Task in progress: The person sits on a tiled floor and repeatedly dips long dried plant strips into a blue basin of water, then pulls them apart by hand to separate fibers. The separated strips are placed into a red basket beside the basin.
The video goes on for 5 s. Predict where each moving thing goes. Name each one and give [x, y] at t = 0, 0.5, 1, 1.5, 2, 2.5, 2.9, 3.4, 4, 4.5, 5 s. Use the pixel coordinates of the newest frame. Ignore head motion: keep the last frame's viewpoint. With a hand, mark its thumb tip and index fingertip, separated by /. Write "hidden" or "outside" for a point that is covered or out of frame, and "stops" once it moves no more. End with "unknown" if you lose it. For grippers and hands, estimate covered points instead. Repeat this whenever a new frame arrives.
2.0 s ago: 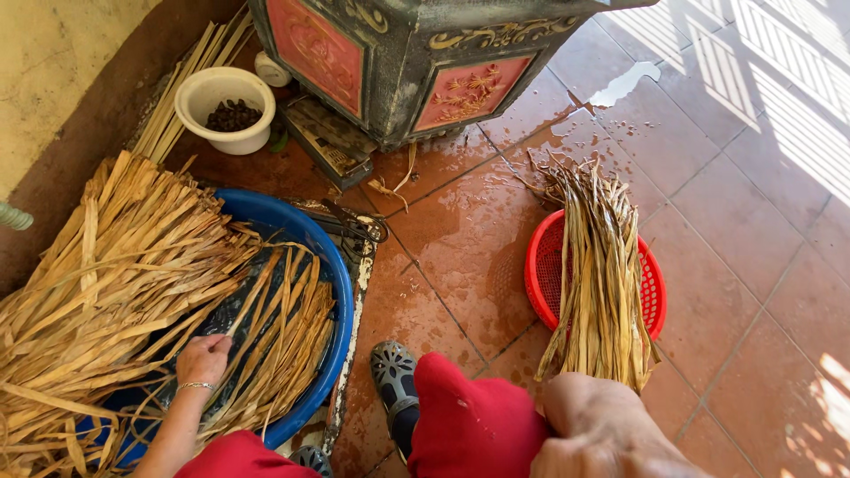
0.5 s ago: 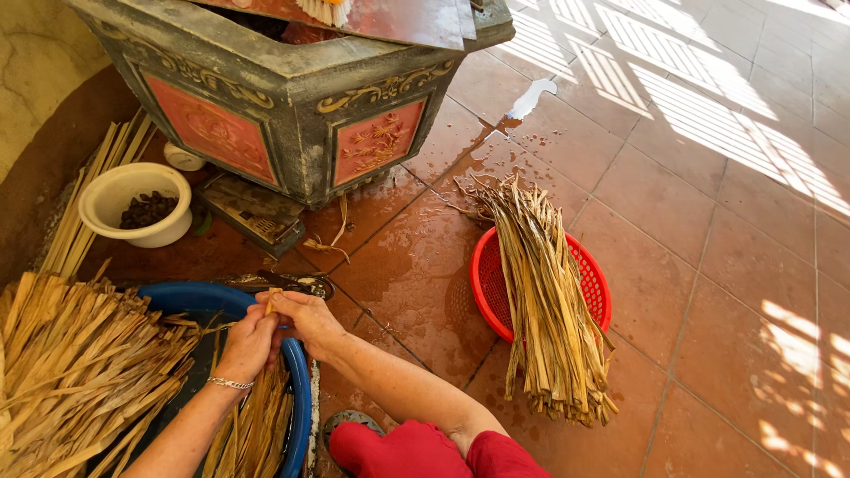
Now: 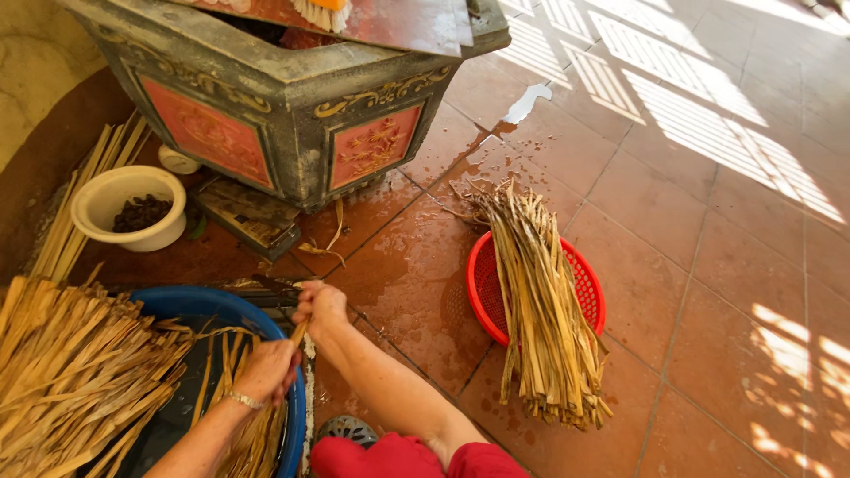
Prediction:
bunch of dried plant strips: [297, 336] [309, 330] [304, 301] [257, 319] [255, 319] [264, 329] [273, 332] [250, 318] [284, 342] [298, 399] [316, 393]
left hand: [293, 344]/[298, 362] [296, 355]/[299, 371] [254, 352]/[252, 342] [217, 332]/[216, 320] [235, 328]/[243, 334] [261, 338]/[256, 333] [273, 338]/[268, 318] [231, 325]/[231, 319] [244, 400]/[258, 397] [238, 405]/[216, 401] [202, 380]/[204, 378]
right hand: [319, 281]/[311, 281] [338, 269]/[332, 268] [250, 352]/[233, 325] [292, 321]/[285, 314] [271, 322]/[266, 316] [271, 323]/[267, 321] [273, 322]/[270, 320] [269, 312]/[265, 305] [332, 266]/[318, 273] [331, 308]/[322, 310] [287, 329]/[276, 346]

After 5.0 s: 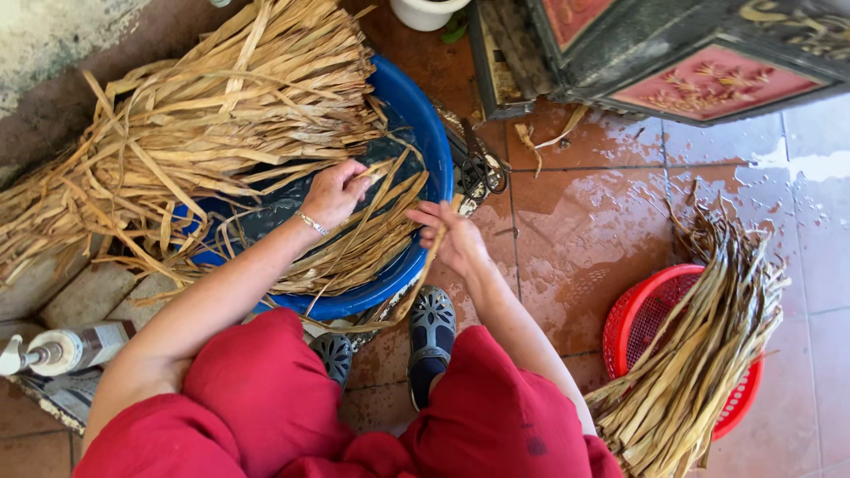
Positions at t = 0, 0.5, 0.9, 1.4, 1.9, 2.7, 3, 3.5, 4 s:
bunch of dried plant strips: [425, 270] [425, 218] [430, 213] [433, 202] [464, 217] [503, 227] [481, 236] [495, 246] [502, 233]
left hand: [366, 182]/[366, 181] [397, 249]/[398, 223] [427, 204]/[428, 203] [444, 195]/[444, 203] [483, 183]/[479, 195] [465, 244]/[453, 248] [421, 250]/[413, 258] [317, 261]/[323, 255] [398, 176]/[400, 162]
right hand: [448, 202]/[427, 206] [474, 180]/[468, 176] [451, 189]/[448, 178] [454, 181]/[441, 171] [495, 176]/[481, 169] [602, 205]/[600, 208] [639, 223]/[637, 223] [666, 222]/[670, 221] [598, 179]/[585, 179]

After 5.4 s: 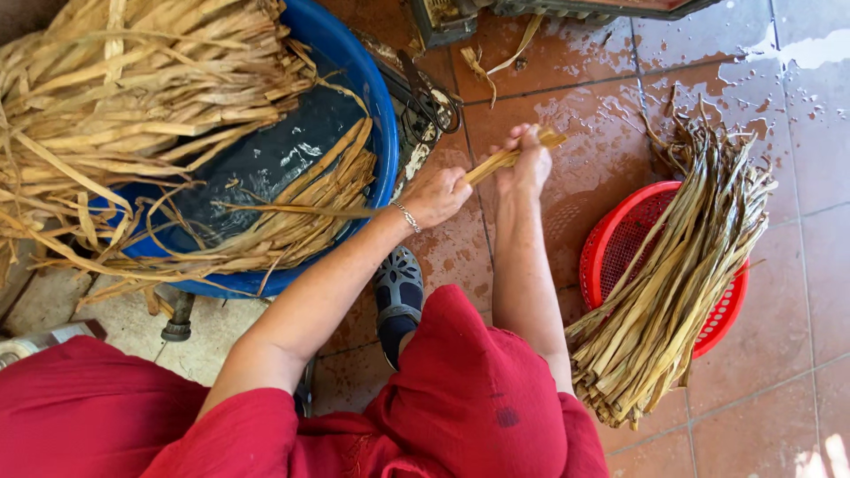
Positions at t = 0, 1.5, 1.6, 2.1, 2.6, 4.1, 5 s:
bunch of dried plant strips: [478, 173] [448, 189] [442, 189] [451, 180] [479, 167] [552, 121] [418, 160]
left hand: [465, 184]/[457, 194] [358, 116]/[358, 116] [385, 127]/[387, 127] [465, 125]/[463, 137] [454, 186]/[449, 201] [301, 192]/[298, 189] [350, 143]/[356, 143]
right hand: [540, 127]/[534, 127] [477, 104]/[473, 106] [463, 108]/[456, 108] [477, 115]/[462, 109] [538, 122]/[525, 121] [742, 96]/[732, 100] [438, 85]/[433, 78]

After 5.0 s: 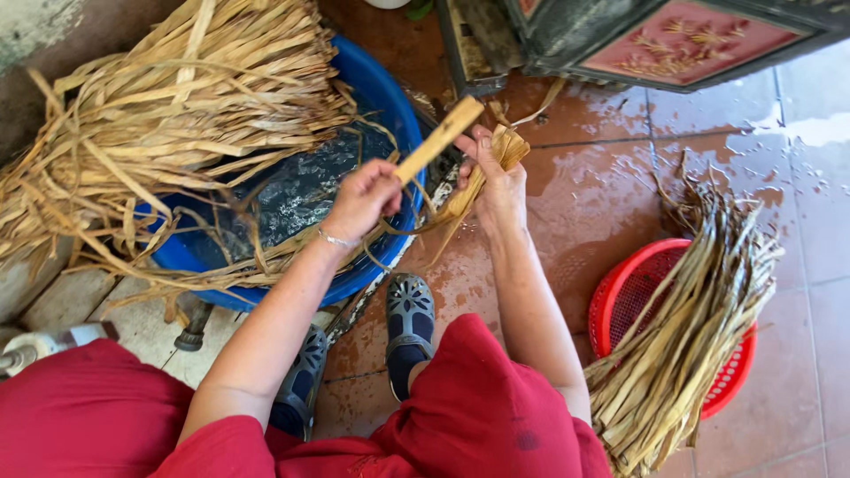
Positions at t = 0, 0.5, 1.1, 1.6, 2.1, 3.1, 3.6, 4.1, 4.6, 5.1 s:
bunch of dried plant strips: [458, 202] [472, 211] [472, 205] [479, 216] [495, 208] [588, 150] [574, 153] [444, 201] [457, 200] [491, 190]
left hand: [395, 180]/[400, 180] [469, 175]/[469, 192] [455, 205]/[465, 214] [475, 188]/[473, 211] [462, 227]/[459, 250] [332, 209]/[329, 199] [306, 219]/[297, 217] [357, 158]/[366, 150] [453, 171]/[452, 174] [481, 193]/[469, 208]
right hand: [486, 139]/[480, 132] [484, 165]/[477, 163] [519, 156]/[506, 155] [503, 164]/[489, 167] [569, 167]/[561, 164] [752, 163]/[736, 140] [725, 159]/[716, 140] [488, 134]/[477, 128] [471, 153]/[468, 143] [521, 162]/[510, 158]

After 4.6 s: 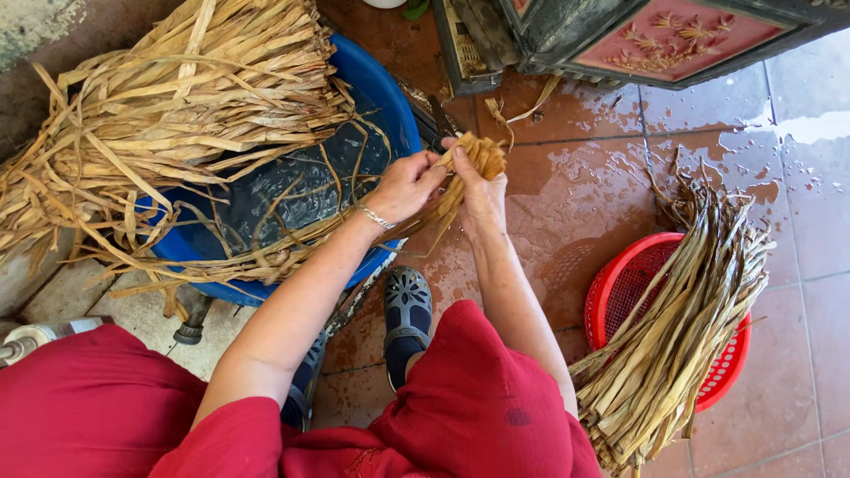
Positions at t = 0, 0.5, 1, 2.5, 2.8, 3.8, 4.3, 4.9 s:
bunch of dried plant strips: [448, 199] [481, 189] [475, 196] [449, 118] [305, 128] [343, 150] [417, 70] [451, 189]
left hand: [442, 171]/[442, 173] [471, 192]/[460, 207] [446, 230]/[435, 241] [299, 151]/[301, 143] [232, 164]/[215, 143] [289, 216]/[278, 216] [311, 174]/[302, 167] [335, 181]/[332, 169]
right hand: [459, 151]/[456, 142] [510, 160]/[499, 156] [578, 163]/[579, 158] [564, 55]/[553, 64] [371, 69]/[375, 64] [364, 63]/[375, 68] outside [563, 222]/[556, 222]

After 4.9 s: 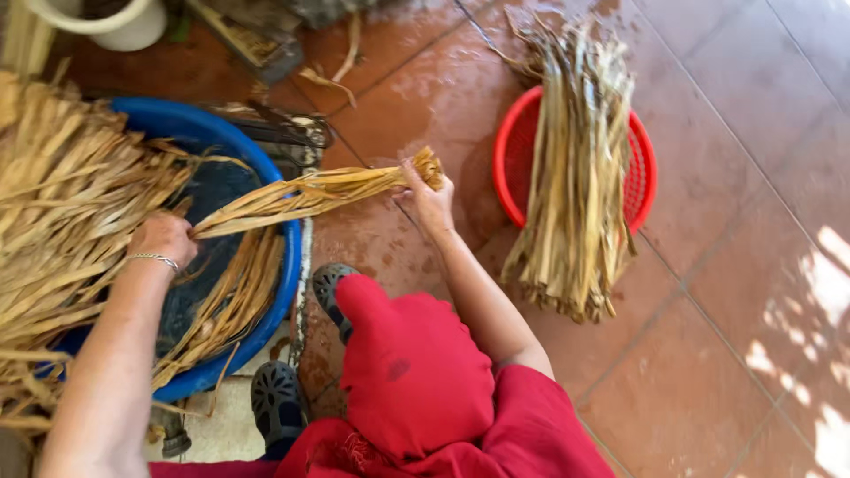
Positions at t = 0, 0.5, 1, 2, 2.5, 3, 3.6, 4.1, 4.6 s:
bunch of dried plant strips: [305, 195] [650, 154] [629, 180] [573, 175] [562, 177] stops
single dried plant strip: hidden hidden hidden hidden hidden [247, 265] [214, 245] [289, 233] [323, 215]
left hand: [201, 249]/[193, 240] [501, 122]/[514, 88] [293, 211]/[292, 202] [282, 258]/[280, 251] [245, 265]/[249, 263] [238, 283]/[236, 283] [220, 253]/[224, 250] [297, 235]/[305, 230] [318, 224]/[328, 236]
right hand: [411, 167]/[407, 171] [688, 264]/[699, 258] [658, 256]/[669, 255] [533, 217]/[559, 180] [549, 195]/[569, 171] [373, 217]/[370, 201] [299, 233]/[295, 226] [291, 204]/[278, 213] [337, 176]/[327, 189]

